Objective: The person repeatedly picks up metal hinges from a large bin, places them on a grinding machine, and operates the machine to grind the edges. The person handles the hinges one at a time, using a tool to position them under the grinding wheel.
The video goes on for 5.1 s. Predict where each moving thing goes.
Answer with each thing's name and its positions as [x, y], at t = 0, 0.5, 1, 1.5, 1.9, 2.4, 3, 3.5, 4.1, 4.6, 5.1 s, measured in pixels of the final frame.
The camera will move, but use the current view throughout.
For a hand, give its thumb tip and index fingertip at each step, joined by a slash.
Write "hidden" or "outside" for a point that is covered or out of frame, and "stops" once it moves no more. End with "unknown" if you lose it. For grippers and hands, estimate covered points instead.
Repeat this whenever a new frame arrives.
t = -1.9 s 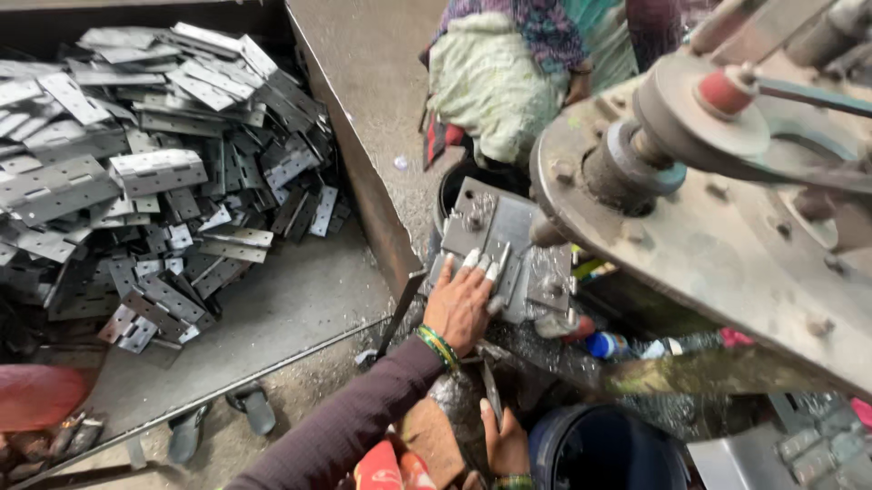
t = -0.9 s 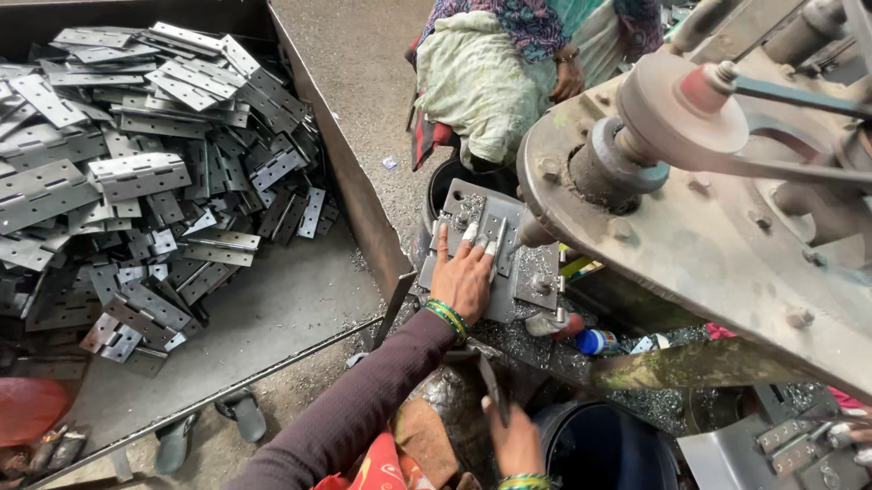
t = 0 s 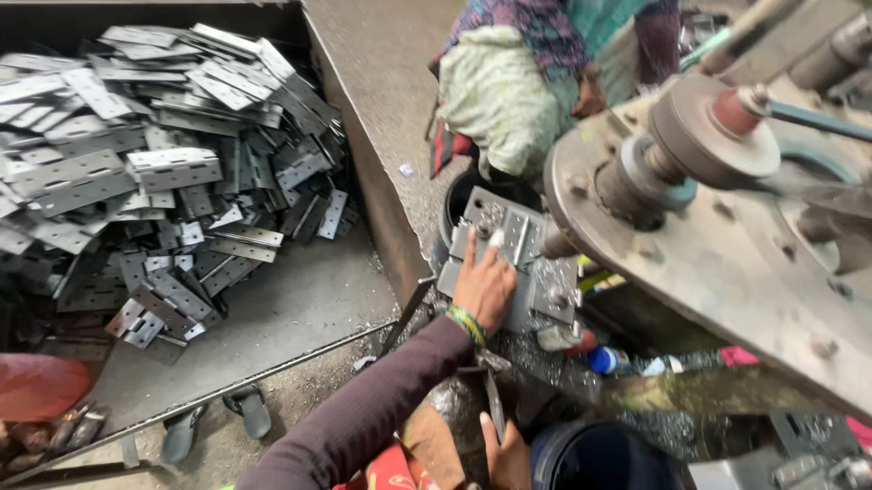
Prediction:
steel hinge with holes: [135, 324] [135, 324] [128, 323] [199, 310] [446, 310] [501, 316] [500, 301] [508, 293] [505, 282] [510, 267] [516, 255]
metal machine lever handle: [495, 406] [515, 399] [514, 391] [512, 384] [504, 398] [502, 398] [502, 396] [508, 392] [495, 404] stops
left hand: [503, 281]/[505, 273] [499, 309]/[503, 281] [239, 293]/[166, 282] [229, 321]/[215, 308] [435, 307]/[427, 276] [469, 334]/[485, 293] [484, 324]/[483, 304] [508, 332]/[507, 272] [502, 312]/[499, 278] [492, 298]/[499, 268] [497, 283]/[507, 251]
right hand: [486, 417]/[496, 429] [499, 404]/[513, 405] unknown

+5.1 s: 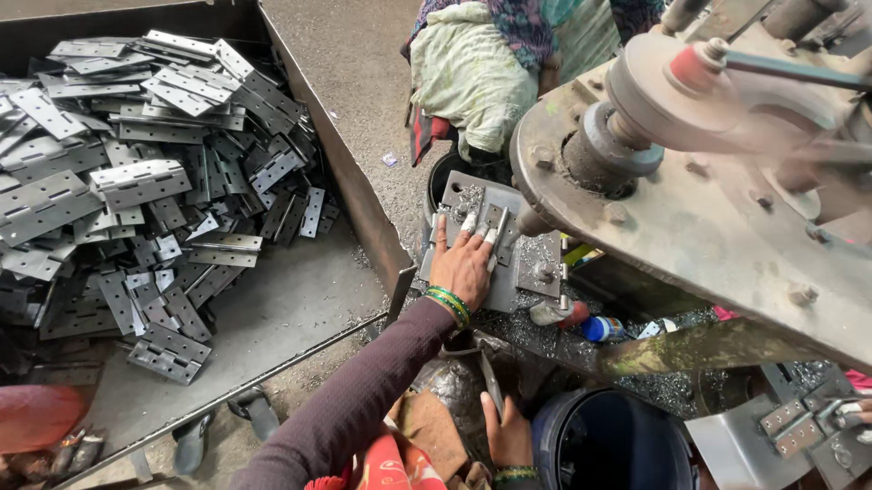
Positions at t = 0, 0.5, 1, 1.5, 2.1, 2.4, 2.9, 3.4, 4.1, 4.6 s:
steel hinge with holes: [496, 235] [496, 222] [495, 229] [498, 297] [489, 276] [489, 266] [488, 257] [494, 245] [495, 231] [496, 228]
metal machine lever handle: [492, 384] [501, 378] [506, 369] [503, 364] [503, 366] [505, 369] [502, 370] [499, 376] [507, 373] [510, 372]
left hand: [484, 264]/[491, 232] [492, 247]/[492, 224] [491, 272]/[488, 226] [483, 306]/[496, 284] [496, 305]/[488, 264] [499, 297]/[478, 256] [485, 289]/[476, 262] [476, 274]/[486, 245] [480, 256]/[485, 244] [483, 254]/[489, 245]
right hand: [487, 392]/[498, 402] [498, 392]/[513, 408] [501, 384]/[516, 398] [496, 373]/[513, 387] [498, 380]/[513, 389] [501, 383]/[517, 393] [501, 388]/[515, 394] [495, 387]/[502, 400] [504, 387]/[519, 401] [503, 382]/[517, 397]

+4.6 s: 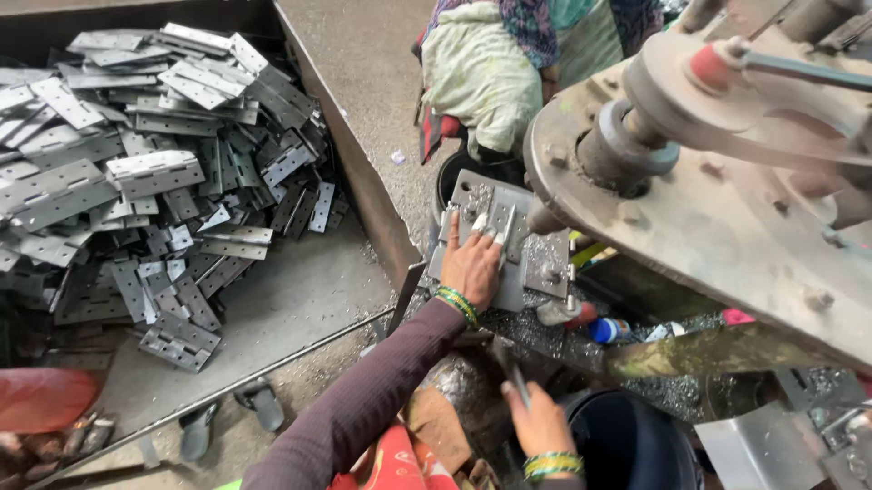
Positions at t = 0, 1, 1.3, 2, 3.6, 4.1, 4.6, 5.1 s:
steel hinge with holes: [236, 241] [236, 241] [236, 241] [236, 241] [236, 241] [236, 241] [252, 230] [380, 257]
metal machine lever handle: [514, 373] [498, 384] [507, 373] [504, 377] [487, 334] [506, 342] [518, 359] [497, 367]
left hand: [490, 254]/[496, 245] [493, 246]/[493, 244] [494, 253]/[494, 243] [490, 266]/[491, 258] [233, 419]/[225, 393] [256, 340]/[249, 313] [272, 246]/[272, 222] [357, 250]/[370, 246]
right hand: [507, 383]/[520, 398] [492, 392]/[508, 403] [503, 387]/[518, 392] [500, 391]/[512, 403] [480, 342]/[488, 350] [491, 355]/[497, 362] [491, 363]/[498, 368] [494, 383]/[506, 393]

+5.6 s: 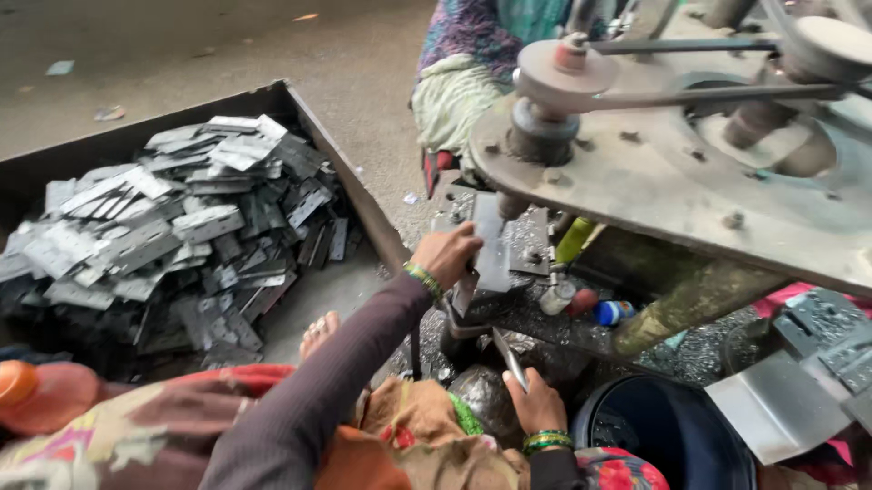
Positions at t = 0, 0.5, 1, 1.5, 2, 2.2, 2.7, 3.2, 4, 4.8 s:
steel hinge with holes: [466, 279] [461, 223] [490, 273] [489, 262] [491, 264] [493, 262] [491, 262] [490, 250] [494, 238] [492, 233]
metal machine lever handle: [510, 361] [519, 369] [523, 367] [525, 371] [529, 360] [524, 379] [520, 373] [526, 355] [518, 382] [523, 367]
left hand: [475, 255]/[481, 245] [464, 245]/[473, 237] [505, 299]/[495, 268] [499, 294]/[487, 259] [496, 300]/[491, 263] [489, 293]/[492, 259] [488, 297]/[488, 274] [487, 275]/[487, 262] [487, 262]/[488, 243] [488, 264]/[493, 253]
right hand: [508, 372]/[524, 388] [516, 382]/[530, 396] [521, 379]/[536, 389] [526, 386]/[540, 394] [536, 380]/[551, 386] [521, 393]/[540, 386] [521, 393]/[538, 394] [532, 378]/[549, 381] [516, 403]/[537, 391] [525, 391]/[543, 389]

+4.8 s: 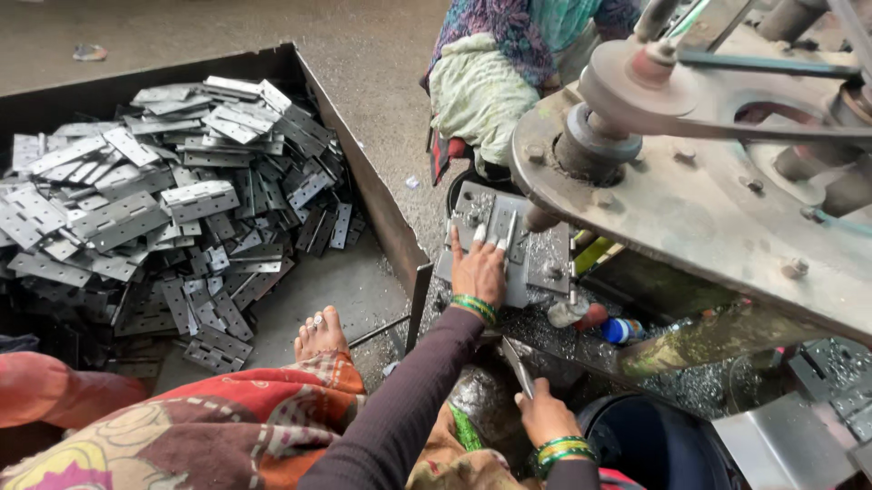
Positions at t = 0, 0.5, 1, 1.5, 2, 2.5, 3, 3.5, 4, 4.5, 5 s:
steel hinge with holes: [505, 233] [506, 222] [501, 260] [508, 251] [506, 280] [484, 259] [493, 255] [497, 255] stops
metal machine lever handle: [518, 369] [506, 382] [528, 364] [507, 371] [508, 369] [511, 356] [501, 373] [507, 375] [518, 361] [525, 356] [519, 363]
left hand: [494, 263]/[501, 251] [493, 255]/[499, 248] [505, 303]/[495, 263] [505, 262]/[500, 247] [520, 288]/[504, 261] [498, 291]/[487, 250] [492, 293]/[489, 249] [498, 281]/[492, 249] [500, 284]/[497, 251] [501, 291]/[498, 253] [501, 295]/[494, 271]
right hand: [519, 394]/[537, 392] [502, 414]/[523, 398] [524, 370]/[537, 375] [507, 385]/[512, 394] [509, 386]/[514, 390] [512, 372]/[524, 380] [500, 394]/[517, 398] [505, 396]/[520, 396] [522, 386]/[536, 386] [530, 379]/[547, 382] [522, 390]/[540, 390]

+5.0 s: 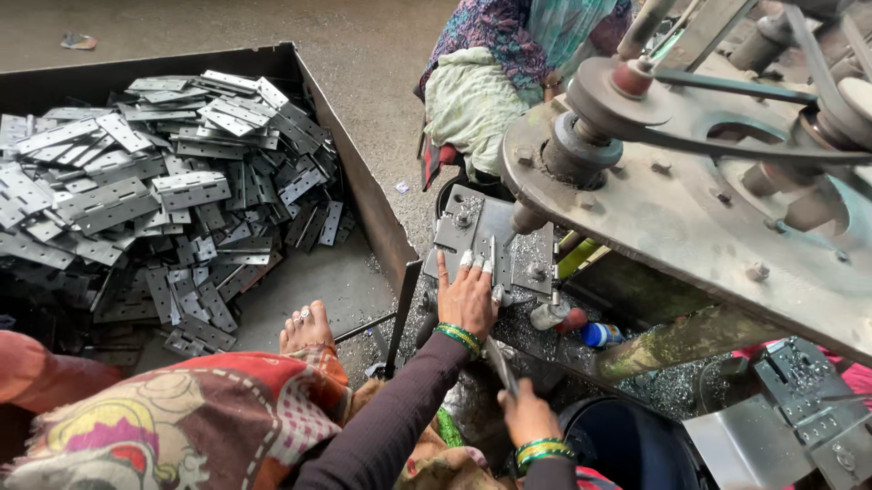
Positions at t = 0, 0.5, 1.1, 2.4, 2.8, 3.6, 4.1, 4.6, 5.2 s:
steel hinge with holes: [488, 263] [484, 261] [489, 251] [491, 251] [493, 239] [492, 236] [494, 228] [496, 223] hidden
metal machine lever handle: [501, 367] [491, 381] [496, 377] [495, 382] [493, 385] [500, 378] [492, 387] [506, 367] [499, 373]
left hand: [485, 299]/[480, 275] [474, 283]/[478, 267] [484, 274]/[485, 262] [475, 272]/[481, 271] [480, 261]/[484, 258] [473, 263]/[480, 259] [483, 255]/[482, 248] [491, 260]/[488, 245] [380, 242]/[384, 234]
right hand: [503, 394]/[521, 395] [486, 406]/[505, 398] [493, 402]/[511, 400] [493, 414]/[512, 398] [492, 416]/[509, 405] [500, 410]/[518, 401] [489, 421]/[506, 407] [508, 394]/[523, 392] [487, 386]/[498, 379]

